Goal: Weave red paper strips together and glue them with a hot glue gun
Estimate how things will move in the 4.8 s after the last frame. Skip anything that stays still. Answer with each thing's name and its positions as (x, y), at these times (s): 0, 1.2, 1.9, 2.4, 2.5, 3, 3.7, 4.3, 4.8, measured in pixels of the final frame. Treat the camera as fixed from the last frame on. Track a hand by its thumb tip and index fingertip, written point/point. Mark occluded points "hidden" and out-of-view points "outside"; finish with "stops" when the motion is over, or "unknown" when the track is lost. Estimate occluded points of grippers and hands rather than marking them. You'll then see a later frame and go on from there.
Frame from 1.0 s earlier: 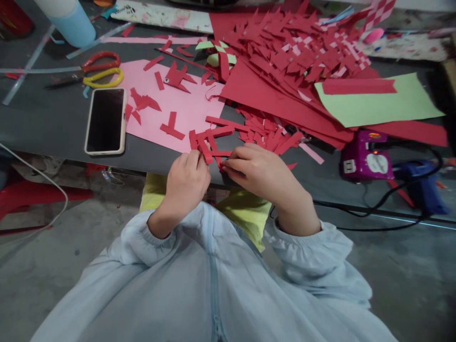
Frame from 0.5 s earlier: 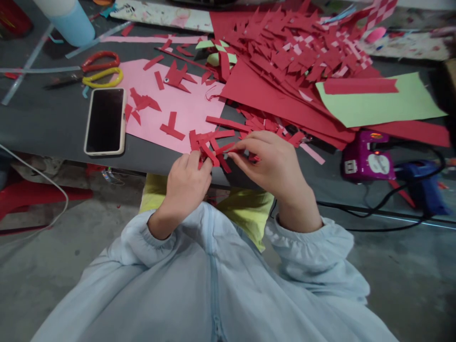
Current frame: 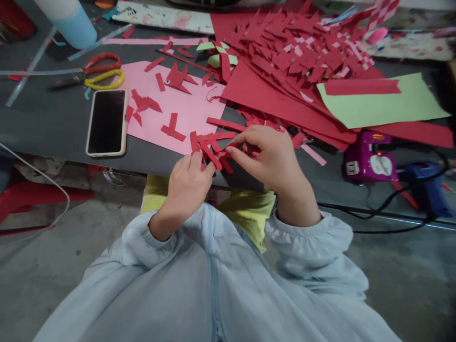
left hand: (207, 173)/(211, 164) (198, 181)/(206, 170) (197, 180)/(205, 168) (198, 178)/(203, 164) (197, 179)/(203, 166) (198, 177)/(203, 162) (198, 177)/(202, 161) (199, 177)/(204, 161) (199, 181)/(208, 167)
right hand: (230, 148)/(231, 152) (237, 147)/(231, 146) (234, 164)/(230, 156) (226, 155)/(222, 151) (227, 155)/(222, 151) (211, 168)/(218, 160) (220, 164)/(217, 162) (223, 175)/(220, 164) (219, 173)/(215, 168)

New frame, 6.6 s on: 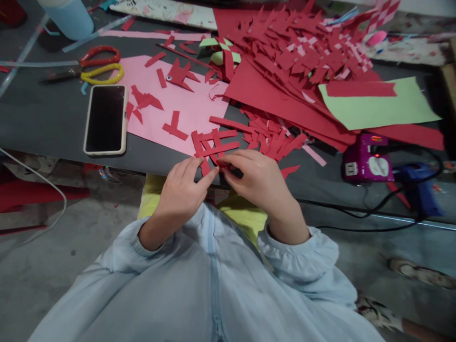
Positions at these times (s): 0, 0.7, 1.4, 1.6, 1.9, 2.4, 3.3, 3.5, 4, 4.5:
left hand: (203, 184)/(217, 169) (202, 183)/(215, 168) (204, 183)/(215, 168) (205, 182)/(211, 167) (205, 182)/(213, 167) (207, 175)/(209, 161) (206, 174)/(206, 156) (209, 173)/(206, 151) (213, 171)/(211, 153) (215, 173)/(213, 151)
right hand: (226, 167)/(219, 163) (227, 169)/(221, 163) (227, 168)/(220, 161) (226, 167)/(218, 160) (221, 165)/(215, 164) (220, 165)/(216, 166) (230, 149)/(223, 150) (231, 144)/(224, 146) (230, 135)/(223, 139) (230, 132)/(223, 134)

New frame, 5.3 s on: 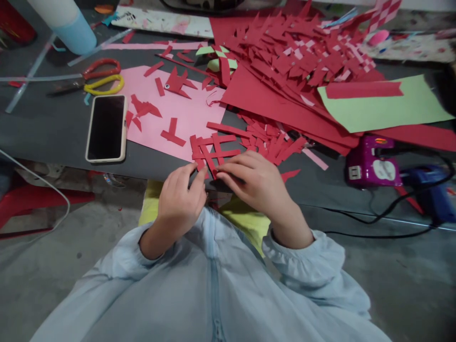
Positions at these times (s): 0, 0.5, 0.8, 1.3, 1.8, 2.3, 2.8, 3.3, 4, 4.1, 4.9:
woven red paper strip piece: (211, 152) (211, 151) (210, 151) (210, 150) (209, 151) (211, 149) (220, 147) (220, 146) (208, 149) (207, 150) (214, 151)
left hand: (201, 187)/(206, 169) (220, 192)/(225, 177) (219, 192)/(224, 177) (215, 194)/(224, 181) (190, 159)/(191, 145) (200, 148)/(196, 140) (211, 146)/(208, 122) (224, 148)/(210, 128) (205, 145)/(200, 137) (205, 145)/(201, 137) (213, 152)/(204, 139)
right hand: (220, 174)/(218, 170) (227, 152)/(224, 153) (227, 149)/(225, 157) (228, 149)/(228, 158) (225, 147)/(225, 147) (225, 169)/(224, 167) (226, 170)/(222, 168) (224, 157)/(223, 166) (216, 159)/(219, 172) (215, 161)/(218, 174) (227, 146)/(230, 151)

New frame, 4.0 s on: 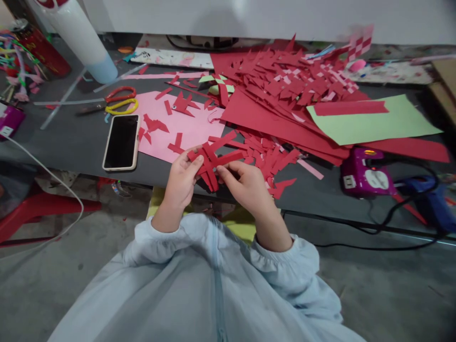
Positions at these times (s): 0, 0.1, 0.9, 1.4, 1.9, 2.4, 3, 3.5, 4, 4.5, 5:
woven red paper strip piece: (210, 159) (210, 160) (215, 160) (213, 159) (218, 158) (217, 161) (220, 167) (220, 165) stops
left hand: (208, 155)/(203, 149) (207, 155)/(204, 149) (214, 161)/(207, 151) (224, 169)/(209, 156) (229, 172)/(222, 164) (226, 172)/(223, 169) (226, 172)/(229, 174) (222, 167)/(232, 168) (223, 168)/(228, 169) (223, 170)/(227, 171) (226, 175)/(225, 179)
right hand: (218, 168)/(220, 180) (217, 170)/(220, 182) (226, 156)/(229, 161) (227, 153)/(232, 163) (237, 143)/(237, 155) (230, 152)/(236, 159) (235, 147)/(238, 153) (236, 143)/(239, 154) (226, 159)/(230, 165) (228, 154)/(232, 161) (229, 153)/(233, 162)

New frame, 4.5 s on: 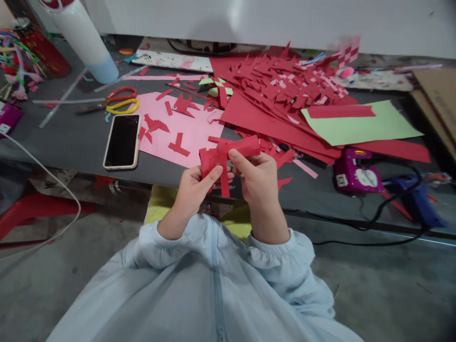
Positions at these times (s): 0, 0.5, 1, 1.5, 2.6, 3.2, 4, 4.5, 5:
woven red paper strip piece: (220, 160) (220, 161) (223, 159) (215, 158) (229, 166) (225, 166) (222, 169) (220, 168) (218, 171)
left hand: (224, 167)/(228, 169) (227, 172)/(225, 177) (224, 170)/(227, 177) (219, 167)/(221, 171) (226, 177)/(216, 187) (224, 179)/(217, 175) (223, 176)/(217, 170) (222, 175)/(214, 168) (228, 176)/(218, 166)
right hand: (230, 152)/(232, 159) (230, 151)/(233, 160) (234, 150)/(235, 160) (221, 159)/(223, 170) (226, 155)/(231, 156) (229, 153)/(230, 155) (227, 154)/(226, 154) (225, 156)/(224, 157) (223, 156)/(219, 157)

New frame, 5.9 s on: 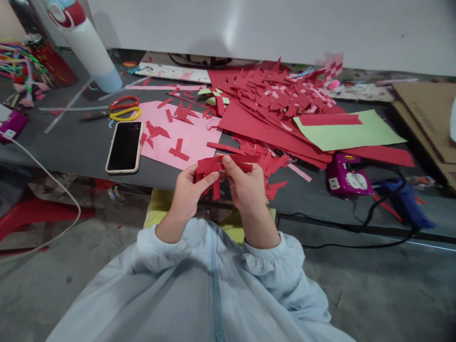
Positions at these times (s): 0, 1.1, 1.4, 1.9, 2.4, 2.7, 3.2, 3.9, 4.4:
woven red paper strip piece: (217, 170) (221, 168) (222, 168) (222, 168) (219, 170) (218, 169) (208, 176) stops
left hand: (222, 173)/(215, 166) (220, 168)/(220, 169) (211, 168)/(211, 185) (220, 172)/(223, 181) (224, 176)/(225, 179) (226, 181)/(225, 185) (214, 179)/(218, 187) (214, 202)/(215, 212) (212, 198)/(213, 209)
right hand: (224, 157)/(223, 161) (230, 152)/(230, 164) (231, 153)/(233, 164) (231, 152)/(232, 163) (223, 158)/(225, 168) (218, 160)/(218, 169) (240, 156)/(238, 150) (233, 150)/(230, 149) (230, 148)/(234, 142)

